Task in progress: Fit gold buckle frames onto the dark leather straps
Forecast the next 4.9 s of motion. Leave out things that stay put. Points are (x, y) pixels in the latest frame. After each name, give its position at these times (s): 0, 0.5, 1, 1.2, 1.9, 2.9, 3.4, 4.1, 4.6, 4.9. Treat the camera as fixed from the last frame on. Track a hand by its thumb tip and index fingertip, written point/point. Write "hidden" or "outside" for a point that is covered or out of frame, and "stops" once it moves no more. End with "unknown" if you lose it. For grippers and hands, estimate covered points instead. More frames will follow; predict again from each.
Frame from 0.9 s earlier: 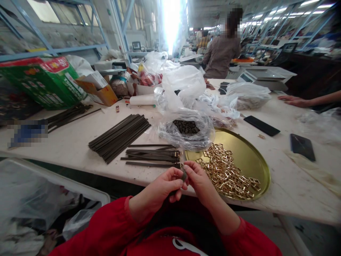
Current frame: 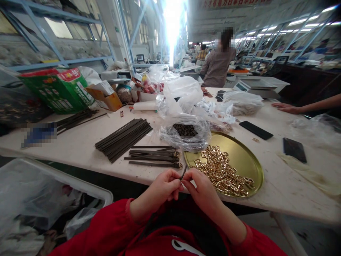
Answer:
dark leather strap: (181, 178) (180, 177) (177, 166) (170, 164) (154, 159) (180, 168) (180, 171) (180, 173) (180, 167) (180, 163)
small dark leather keeper loop: hidden hidden hidden hidden hidden (189, 164) (190, 165) (182, 172) (180, 166) (180, 164)
left hand: (182, 183)/(182, 180) (177, 179)/(182, 184) (175, 167)/(178, 169) (168, 165)/(171, 166) (166, 144)/(167, 148) (179, 170)/(177, 176) (177, 172)/(176, 178) (178, 176)/(178, 181) (180, 170)/(181, 172) (180, 167)/(178, 174)
right hand: (184, 180)/(185, 184) (182, 180)/(184, 183) (183, 165)/(181, 169) (193, 158)/(193, 163) (180, 132)/(179, 131) (192, 165)/(190, 160) (190, 168)/(188, 162) (184, 173)/(183, 166) (184, 175)/(182, 166) (197, 159)/(201, 159)

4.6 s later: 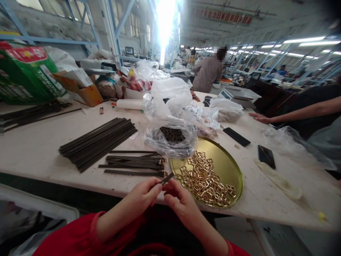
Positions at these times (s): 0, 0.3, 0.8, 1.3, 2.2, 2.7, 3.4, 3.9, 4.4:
dark leather strap: (164, 181) (165, 176) (163, 173) (160, 186) (161, 185) (163, 185) (163, 186) (164, 186) (161, 183)
gold buckle frame: hidden hidden (171, 179) (168, 192) (167, 188) (169, 190) (168, 192) (169, 192) (167, 190)
left hand: (165, 186)/(166, 187) (164, 180)/(162, 189) (167, 177)/(166, 183) (167, 188)/(162, 196) (166, 188)/(165, 194) (168, 189)/(164, 196) stops
right hand: (168, 191)/(167, 178) (183, 167)/(187, 168) (171, 175)/(172, 175) (171, 185)/(168, 191) (168, 189)/(168, 186) (168, 192)/(170, 188) (166, 191)/(171, 196) (166, 194)/(170, 198) (172, 187)/(173, 182)

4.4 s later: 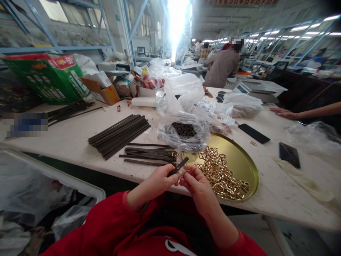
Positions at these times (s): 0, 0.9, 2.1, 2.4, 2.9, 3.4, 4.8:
dark leather strap: (175, 170) (175, 170) (177, 174) (181, 174) (182, 173) (181, 172) (176, 188)
gold buckle frame: (181, 176) (179, 177) (178, 175) (178, 178) (179, 175) (178, 172) (176, 185)
left hand: (180, 176)/(178, 182) (176, 176)/(175, 181) (182, 181)/(181, 177) (179, 175)/(177, 177) (178, 176)/(176, 179) (178, 173)/(176, 177) (178, 183)/(178, 185)
right hand: (185, 173)/(186, 170) (180, 180)/(179, 173) (180, 172)/(180, 173) (181, 173)/(180, 177) (184, 171)/(183, 177) (181, 173)/(179, 175) (177, 189)/(178, 186)

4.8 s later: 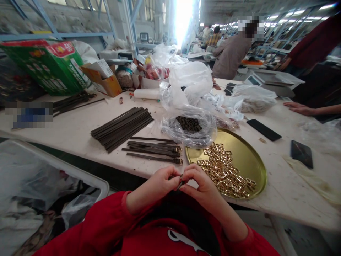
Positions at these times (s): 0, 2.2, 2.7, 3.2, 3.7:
dark leather strap: (180, 185) (182, 170) (184, 174) (183, 161) hidden
right hand: (181, 187)/(183, 184) (187, 172)/(186, 165) (195, 170)/(194, 167) (201, 125)/(198, 123) (200, 121)/(199, 121)

